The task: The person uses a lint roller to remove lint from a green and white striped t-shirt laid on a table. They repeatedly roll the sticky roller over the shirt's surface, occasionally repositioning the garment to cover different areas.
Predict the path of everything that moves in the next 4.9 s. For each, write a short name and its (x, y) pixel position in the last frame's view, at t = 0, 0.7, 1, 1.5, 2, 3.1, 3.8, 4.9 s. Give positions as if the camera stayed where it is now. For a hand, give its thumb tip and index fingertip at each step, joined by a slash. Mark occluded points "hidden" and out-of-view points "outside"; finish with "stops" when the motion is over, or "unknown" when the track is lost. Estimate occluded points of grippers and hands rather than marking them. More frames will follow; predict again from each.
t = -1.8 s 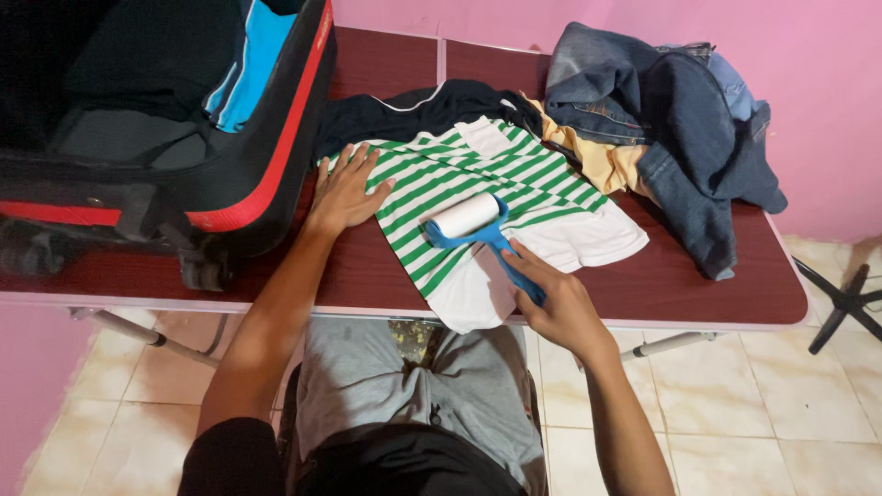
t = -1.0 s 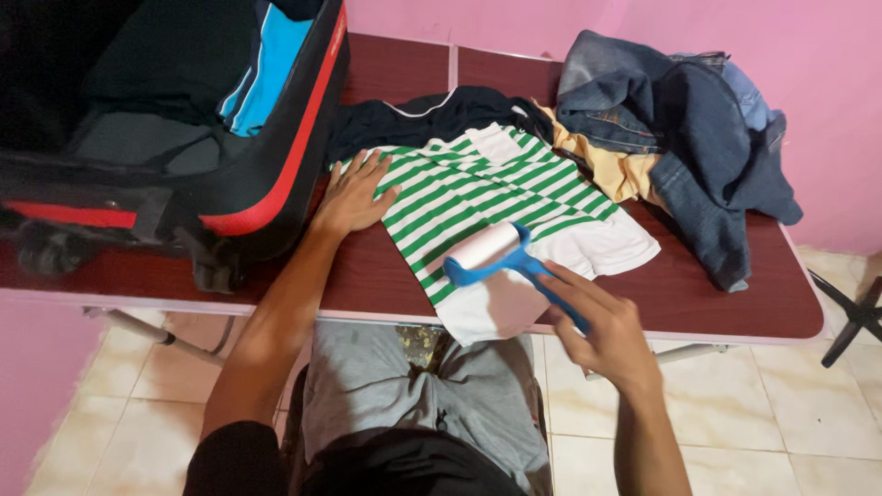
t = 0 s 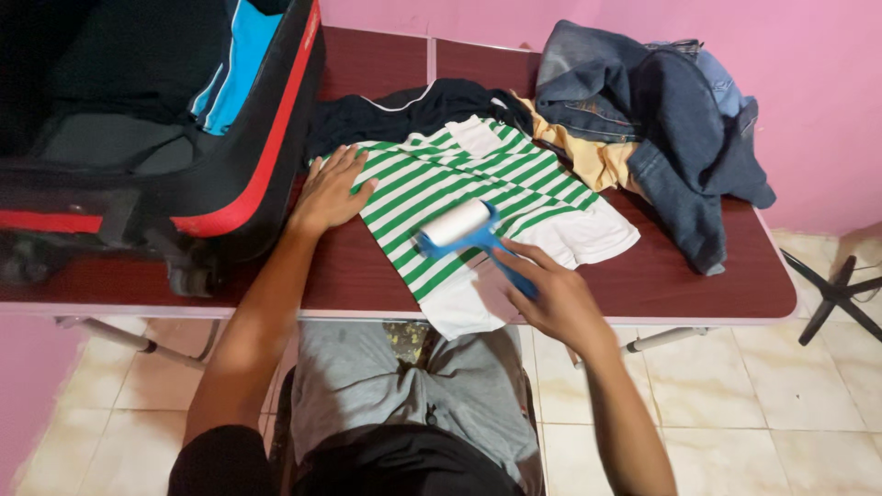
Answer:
blue lint roller with white roll: (480, 240) (494, 260) (431, 185) (505, 271) (446, 199) (557, 276) (547, 248) (529, 201)
right hand: (511, 291)/(498, 252) (524, 311)/(513, 272) (456, 237)/(442, 197) (527, 328)/(521, 290) (470, 252)/(457, 213) (605, 311)/(580, 282) (586, 278)/(567, 248) (563, 240)/(548, 206)

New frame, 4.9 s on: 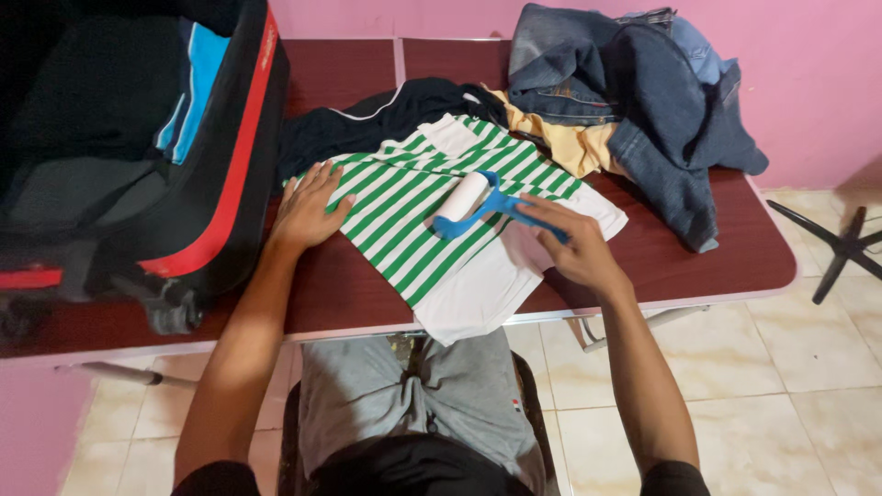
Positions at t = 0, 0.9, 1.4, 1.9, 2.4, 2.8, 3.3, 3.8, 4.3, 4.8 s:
blue lint roller with white roll: (495, 203) (622, 211) (639, 205) stops
green and white striped t-shirt with black shoulders: (430, 196) (430, 196) (430, 205) (417, 204) (408, 187) (415, 207) (413, 200) (429, 264) (456, 176) (454, 184)
left hand: (351, 198)/(337, 169) (329, 205)/(323, 163) (368, 223)/(360, 184) (339, 218)/(358, 182) (336, 225)/(337, 212) (339, 262)/(347, 227) (297, 165)/(299, 159) (383, 271)/(381, 229) (358, 96)/(333, 4) (362, 217)/(363, 169)
right hand: (539, 236)/(519, 204) (660, 249)/(659, 223) (657, 246)/(666, 217) (410, 350)/(392, 282) (543, 194)/(544, 184) (477, 247)/(485, 191) (532, 179)/(528, 159) (510, 264)/(506, 245) (534, 136)/(568, 79) (487, 219)/(500, 187)

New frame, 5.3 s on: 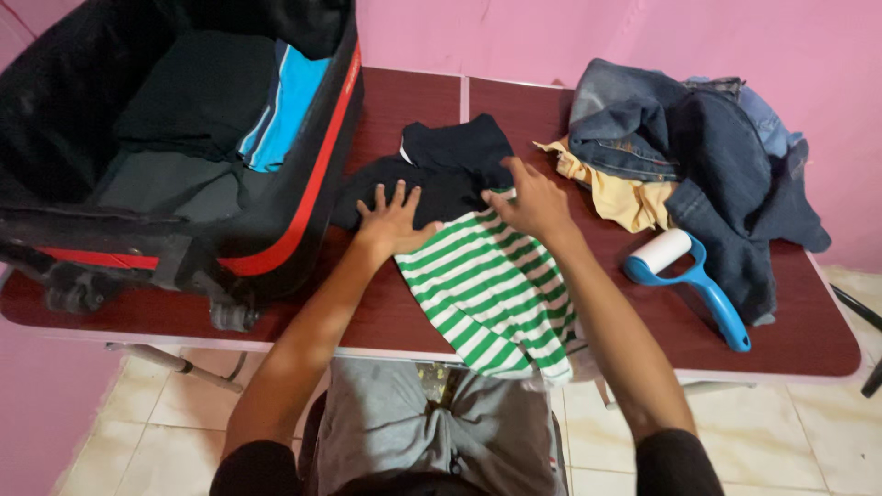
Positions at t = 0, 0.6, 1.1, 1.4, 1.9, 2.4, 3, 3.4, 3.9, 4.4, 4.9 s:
green and white striped t-shirt with black shoulders: (475, 262) (494, 249) (486, 258) (481, 251) (487, 238) (482, 258) (485, 265) (481, 272) (477, 249) (477, 235) (479, 227)
left hand: (438, 228)/(415, 187) (440, 207)/(426, 162) (455, 196)/(423, 155) (447, 183)/(432, 141) (492, 298)/(475, 236) (422, 343)/(418, 276) (456, 251)/(440, 205) (444, 153)/(433, 137) (436, 137)/(423, 112) (432, 131)/(417, 105) (428, 119)/(417, 99)
right hand: (487, 199)/(505, 163) (639, 110)/(644, 109) (506, 185)/(514, 172) (538, 130)/(557, 103) (541, 271)/(533, 237) (645, 330)/(647, 285) (545, 278)/(562, 237) (532, 178)/(547, 161) (511, 150)/(534, 122) (500, 138)/(508, 114) (546, 143)/(550, 114)

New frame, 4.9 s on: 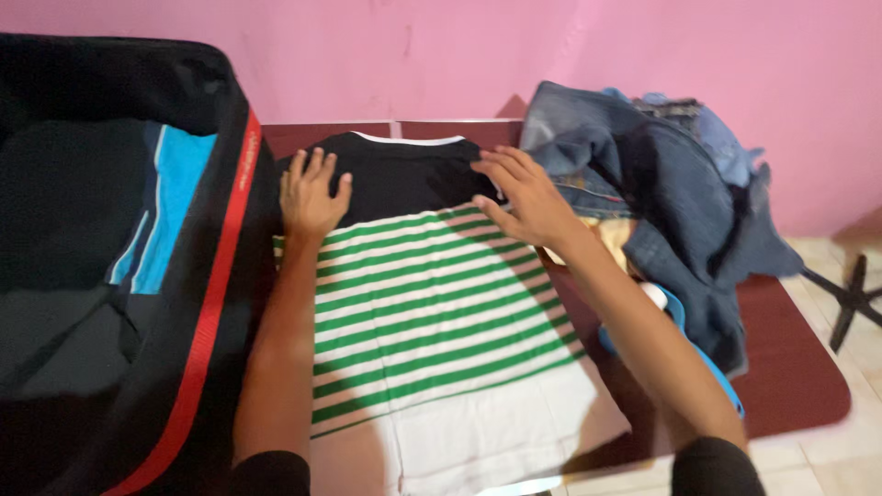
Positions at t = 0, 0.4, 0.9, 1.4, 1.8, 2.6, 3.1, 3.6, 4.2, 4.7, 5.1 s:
blue lint roller with white roll: (673, 320) (673, 320) (672, 318) (539, 270) (544, 271) (517, 298) (513, 283) (520, 277) (550, 251) (538, 261) (493, 314)
left hand: (348, 177)/(332, 154) (448, 252)/(432, 210) (492, 433)/(487, 354) (456, 459)/(434, 385) (437, 457)/(412, 369) (413, 301)/(398, 252) (410, 292)/(396, 247) stops
right hand: (485, 203)/(485, 168) (667, 353)/(699, 303) (702, 357)/(721, 330) (595, 250)/(601, 222) (569, 216)/(566, 200) (522, 286)/(543, 233) (522, 272)/(542, 221) (520, 271)/(554, 223) (551, 242)/(598, 191) (535, 252)/(572, 200) (496, 309)/(508, 244)

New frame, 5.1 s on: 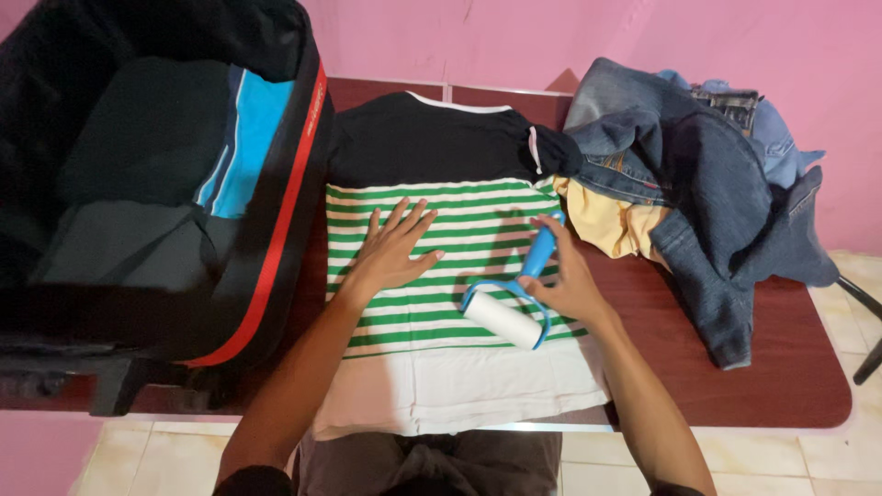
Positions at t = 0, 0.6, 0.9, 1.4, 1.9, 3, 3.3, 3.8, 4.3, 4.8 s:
blue lint roller with white roll: (520, 287) (537, 262) (538, 265) (538, 262) (523, 274) (542, 282) (554, 280) (600, 304) stops
right hand: (523, 282)/(544, 221) (542, 254)/(567, 203) (542, 259)/(574, 203) (541, 258)/(571, 203) (526, 272)/(550, 212) (541, 281)/(580, 220) (552, 271)/(616, 224) (595, 296)/(669, 267) (612, 300)/(687, 280) (603, 300)/(683, 281)

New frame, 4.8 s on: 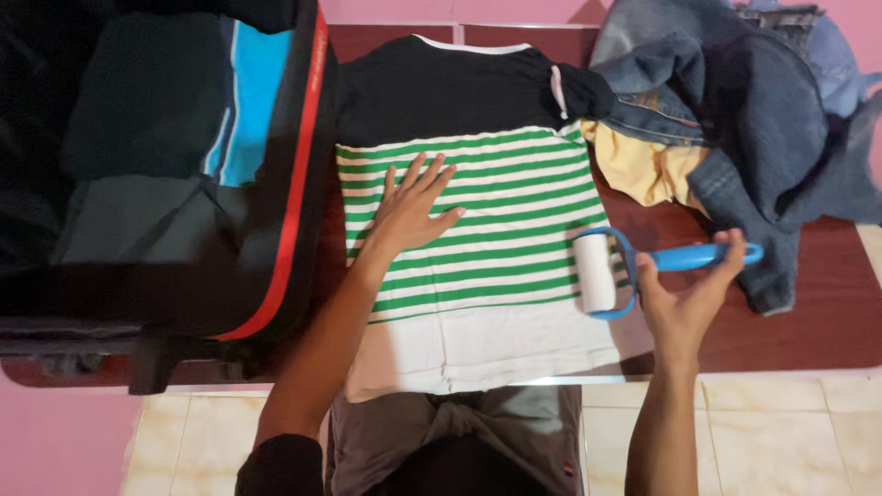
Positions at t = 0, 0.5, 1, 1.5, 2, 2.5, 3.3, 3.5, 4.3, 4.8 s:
blue lint roller with white roll: (638, 263) (610, 265) (590, 285) (537, 280) (504, 261) (506, 225) (567, 174) (553, 178) (484, 249) (472, 282)
left hand: (461, 215)/(451, 168) (461, 214)/(451, 169) (462, 213)/(452, 168) (460, 212)/(448, 166) (455, 212)/(446, 167) (454, 209)/(445, 164) (451, 206)/(444, 164) (451, 206)/(444, 163) (427, 189)/(422, 153) (428, 189)/(421, 152)
right hand: (639, 253)/(732, 230) (612, 263)/(692, 221) (589, 285)/(651, 232) (536, 280)/(561, 198) (503, 259)/(503, 186) (506, 223)/(537, 160) (566, 164)/(622, 118) (550, 170)/(608, 121) (483, 250)/(498, 180) (468, 280)/(465, 206)

